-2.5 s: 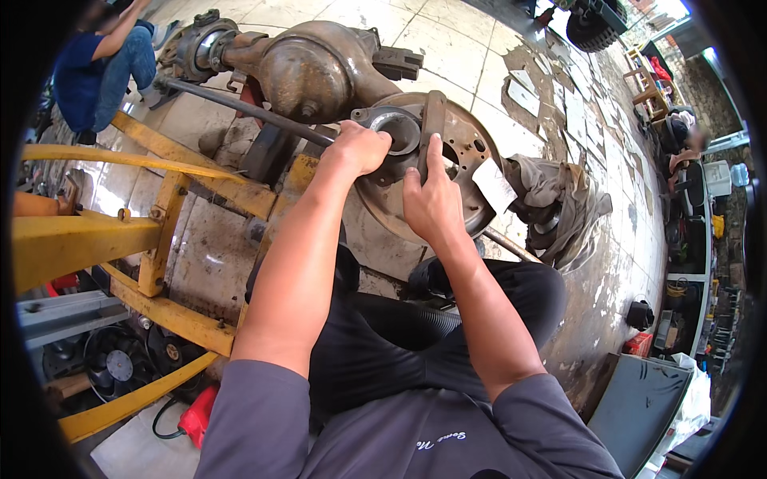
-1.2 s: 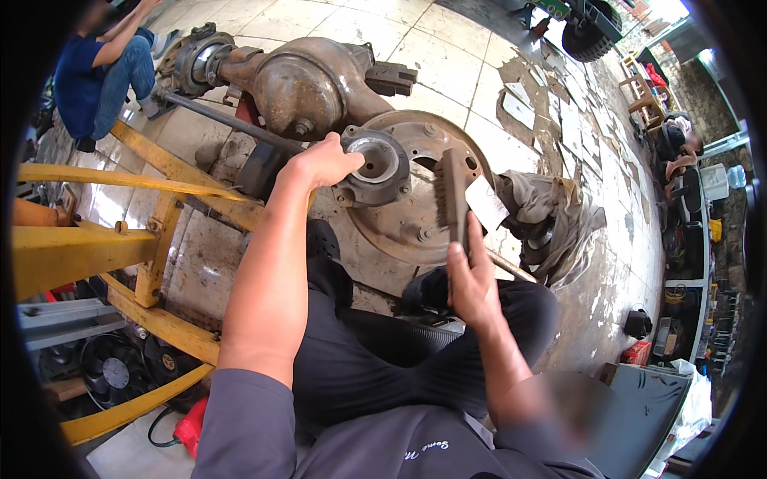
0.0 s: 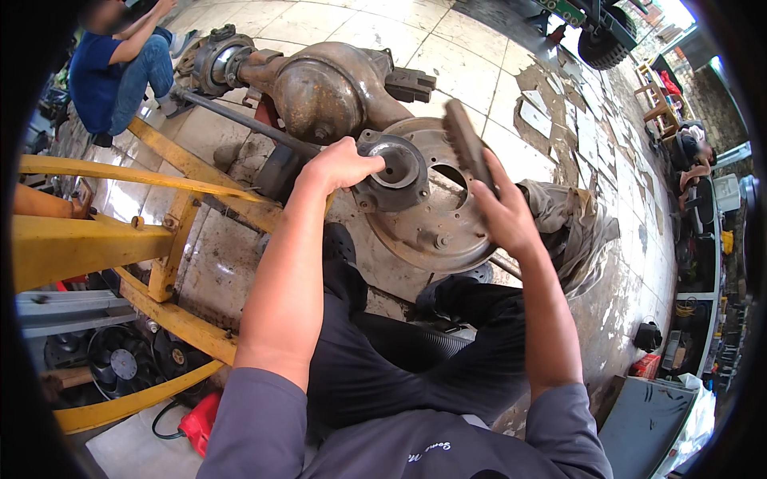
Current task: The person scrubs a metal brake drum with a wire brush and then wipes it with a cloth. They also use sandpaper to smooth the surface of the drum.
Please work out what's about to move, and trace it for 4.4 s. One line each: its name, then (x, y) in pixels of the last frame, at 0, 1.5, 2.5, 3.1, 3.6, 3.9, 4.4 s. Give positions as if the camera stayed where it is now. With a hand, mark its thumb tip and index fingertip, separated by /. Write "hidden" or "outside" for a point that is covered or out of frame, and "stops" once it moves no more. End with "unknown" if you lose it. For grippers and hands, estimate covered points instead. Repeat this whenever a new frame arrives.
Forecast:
wooden-handled wire brush: (470, 148) (522, 162) (513, 166) (441, 193) (469, 159) (505, 160) (458, 179)
round flanged metal hub housing: (393, 169) (387, 121) (382, 152) (378, 168) (384, 165) (390, 170) (387, 173)
left hand: (379, 168)/(350, 153) (374, 139)/(384, 100) (369, 139)/(368, 125) (370, 157)/(356, 144) (376, 161)/(362, 135) (385, 168)/(381, 131) (378, 167)/(373, 140)
right hand: (476, 186)/(488, 155) (520, 202)/(534, 167) (512, 210)/(526, 175) (447, 231)/(456, 192) (474, 189)/(487, 162) (511, 184)/(509, 174) (478, 220)/(474, 190)

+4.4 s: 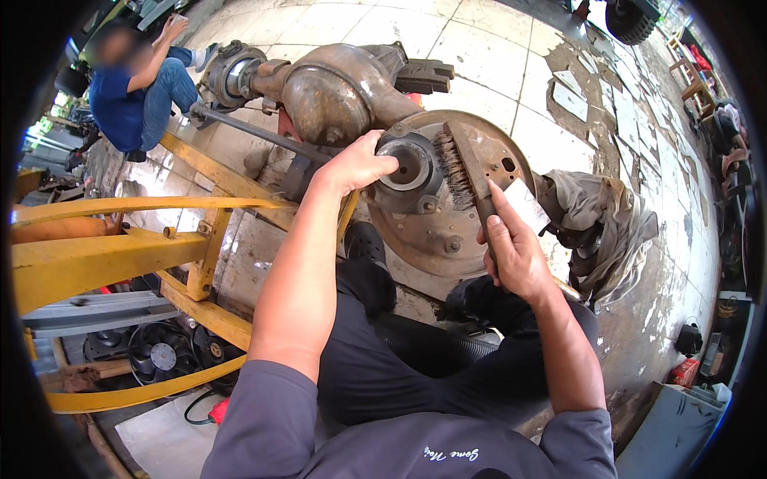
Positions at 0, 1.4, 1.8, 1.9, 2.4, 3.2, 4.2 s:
wooden-handled wire brush: (472, 175) (478, 205) (470, 189) (464, 175) (465, 188) (461, 174) (462, 206)
right hand: (494, 219)/(492, 186) (487, 227)/(490, 199) (481, 226)/(488, 199) (472, 215)/(480, 190) (475, 223)/(481, 196) (473, 216)/(482, 190) (458, 237)/(473, 209)

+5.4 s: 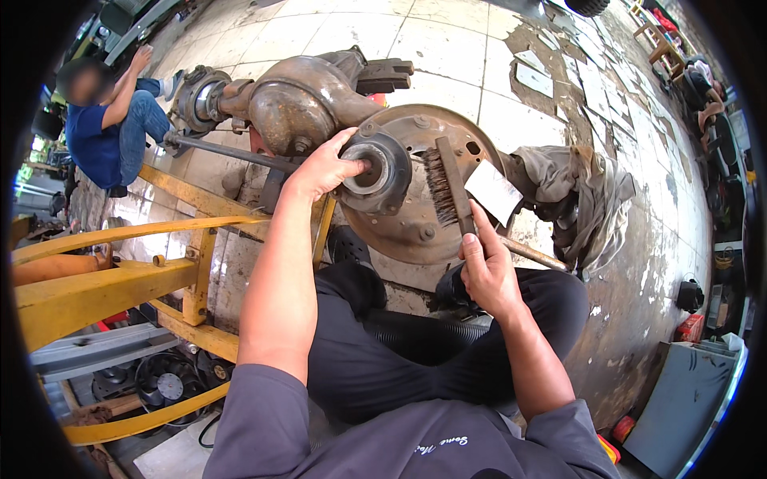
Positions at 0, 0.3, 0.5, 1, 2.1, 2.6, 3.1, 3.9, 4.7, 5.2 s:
wooden-handled wire brush: (453, 189) (455, 193) (451, 191) (423, 189) (430, 169) (425, 151) (419, 134) (434, 175) (420, 137) (412, 126)
round flanged metal hub housing: (373, 171) (379, 168) (376, 168) (367, 168) (380, 168) (380, 164) (382, 162) (382, 167) (386, 161) (384, 159)
left hand: (370, 166)/(362, 132) (366, 161)/(341, 136) (363, 163)/(344, 145) (357, 160)/(343, 140) (368, 160)/(354, 138) stops
right hand: (468, 237)/(471, 208) (466, 237)/(469, 210) (462, 238)/(463, 214) (438, 232)/(440, 206) (447, 211)/(451, 186) (443, 191)/(446, 169) (440, 168)/(438, 150) (449, 205)/(450, 180) (433, 178)/(440, 156) (428, 162)/(434, 143)

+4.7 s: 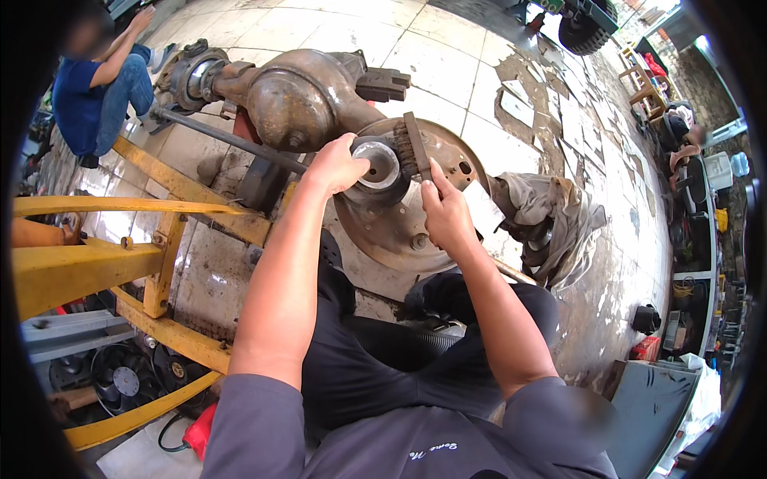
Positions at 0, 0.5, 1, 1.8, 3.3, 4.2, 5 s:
wooden-handled wire brush: (418, 152) (411, 141) (418, 159) (414, 128) (491, 147) (433, 193) (434, 205)
left hand: (363, 167)/(352, 140) (362, 165)/(353, 138) (363, 165)/(350, 139) (361, 165)/(355, 141) (366, 169)/(310, 161) (361, 163)/(331, 142) (360, 168)/(339, 145)
right hand: (427, 193)/(433, 173) (424, 177)/(428, 159) (432, 192)/(433, 171) (426, 155)/(434, 132) (497, 180)/(495, 160) (446, 227)/(440, 208) (444, 236)/(447, 212)

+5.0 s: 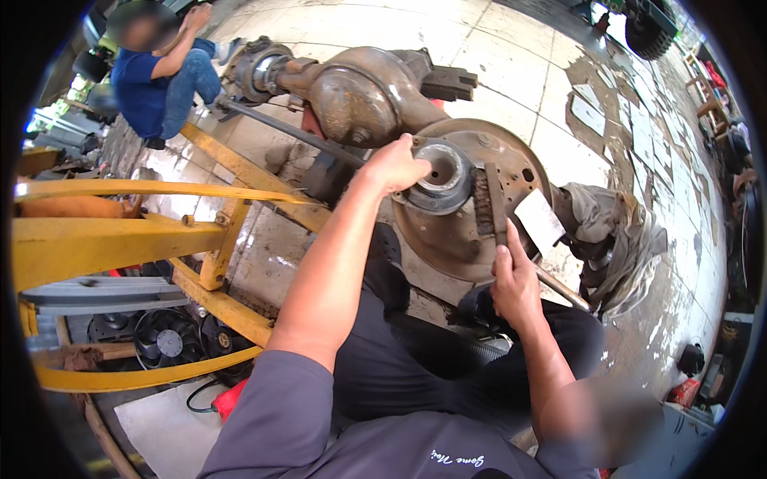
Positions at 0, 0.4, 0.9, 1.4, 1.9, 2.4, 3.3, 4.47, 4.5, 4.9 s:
wooden-handled wire brush: (495, 211) (506, 161) (485, 159) (486, 158) (485, 157) (484, 157) (487, 214) (541, 164) (540, 163) (585, 158)
round flanged metal hub housing: (437, 175) (436, 173) (438, 171) (442, 172) (444, 169) (444, 170) (441, 175) (431, 177) (430, 177) (421, 178)
right hand: (502, 245)/(508, 219) (512, 196)/(516, 176) (493, 193)/(495, 175) (489, 197)/(495, 177) (487, 194)/(494, 177) (487, 199)/(496, 177) (492, 243)/(498, 217) (550, 185)/(548, 168) (549, 181)/(547, 163) (593, 174)/(589, 154)

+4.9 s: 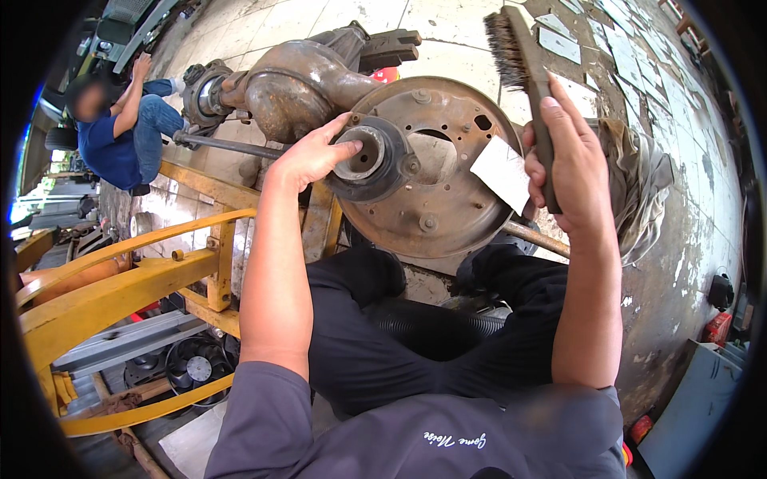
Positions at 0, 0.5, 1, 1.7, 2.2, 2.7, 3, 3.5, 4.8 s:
wooden-handled wire brush: (535, 84) (549, 81) (542, 81) (526, 81) (512, 83) (410, 137) (415, 178) (425, 189) (361, 101)
round flanged metal hub housing: (367, 157) (368, 156) (365, 159) (363, 156) (359, 162) (361, 144) (373, 145) (379, 141) (385, 140)
left hand: (365, 145)/(349, 116) (362, 150)/(343, 134) (363, 148)/(354, 123) (338, 139)/(307, 161) (357, 153)/(336, 128) (355, 135)/(322, 141) (358, 138)/(325, 147) (363, 137)/(331, 143) (385, 150)/(371, 143)
right hand: (548, 101)/(542, 79) (563, 103)/(558, 81) (555, 105)/(551, 83) (540, 108)/(538, 85) (528, 114)/(527, 89) (425, 182)/(434, 149) (414, 216)/(433, 177) (422, 243)/(441, 201) (401, 143)/(380, 103)

